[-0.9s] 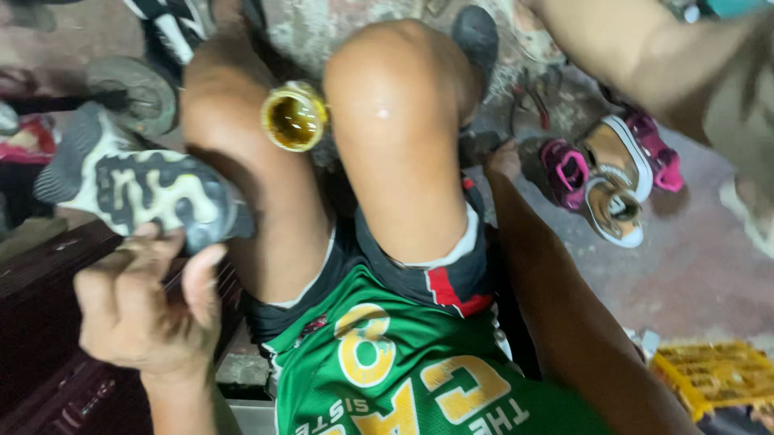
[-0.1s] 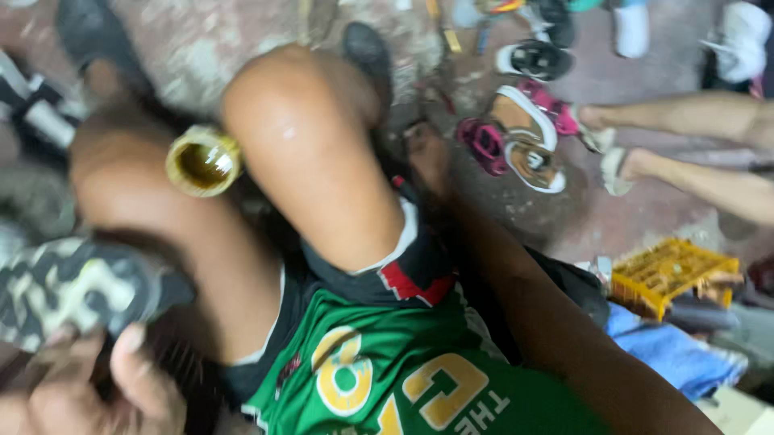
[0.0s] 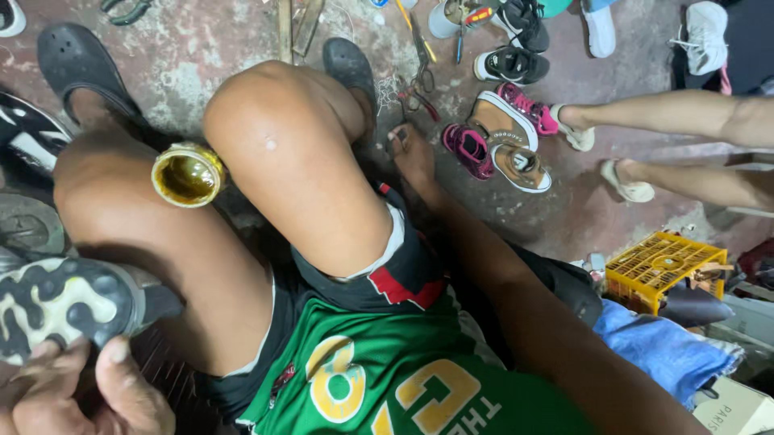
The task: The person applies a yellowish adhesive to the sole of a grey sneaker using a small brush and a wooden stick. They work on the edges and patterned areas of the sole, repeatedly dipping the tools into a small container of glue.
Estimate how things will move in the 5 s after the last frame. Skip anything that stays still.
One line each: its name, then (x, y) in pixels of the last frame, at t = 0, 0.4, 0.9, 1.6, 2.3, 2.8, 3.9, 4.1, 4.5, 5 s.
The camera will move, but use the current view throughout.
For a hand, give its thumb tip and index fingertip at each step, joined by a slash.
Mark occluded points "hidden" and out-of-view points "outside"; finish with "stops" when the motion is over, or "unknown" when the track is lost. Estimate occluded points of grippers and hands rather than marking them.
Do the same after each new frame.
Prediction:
grey sneaker with black and cream sole: (60, 308) (43, 310) (31, 314) (18, 316) (19, 317) (16, 319) (24, 316) stops
flat dark glue applicator stick: (396, 106) (404, 78) (270, 62) (218, 187) (240, 121) (353, 79) (173, 258) (175, 234) (183, 225) (209, 166)
left hand: (126, 307)/(86, 314) (166, 326)/(123, 340) (153, 326)/(109, 341) (157, 316)/(109, 326) (159, 323)/(101, 327) (107, 308)/(70, 320) (79, 299)/(49, 314) (80, 298)/(50, 313) (112, 297)/(73, 313) (112, 302)/(73, 320)
right hand: (385, 123)/(393, 117) (414, 70)/(410, 58) (323, 92)/(303, 42) (243, 197)/(238, 180) (246, 97)/(234, 97) (383, 101)/(357, 69) (233, 238)/(176, 258) (239, 219)/(180, 237) (237, 203)/(208, 208) (210, 171)/(211, 154)

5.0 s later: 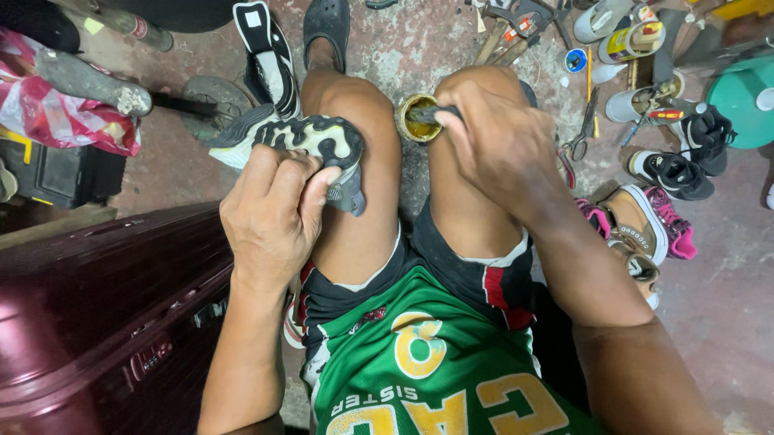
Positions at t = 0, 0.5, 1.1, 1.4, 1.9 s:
grey sneaker with black and cream sole: (293, 147) (298, 148) (306, 150) stops
flat dark glue applicator stick: (438, 114) (485, 99) (406, 173) (378, 156) (385, 149)
left hand: (336, 169)/(313, 166) (329, 152)/(307, 153) (332, 139)/(308, 144) (333, 139)/(309, 143) (339, 142)/(313, 148)
right hand: (438, 117)/(450, 105) (532, 84)/(519, 72) (446, 184)/(446, 168) (417, 173)/(403, 155) (416, 168)/(395, 143)

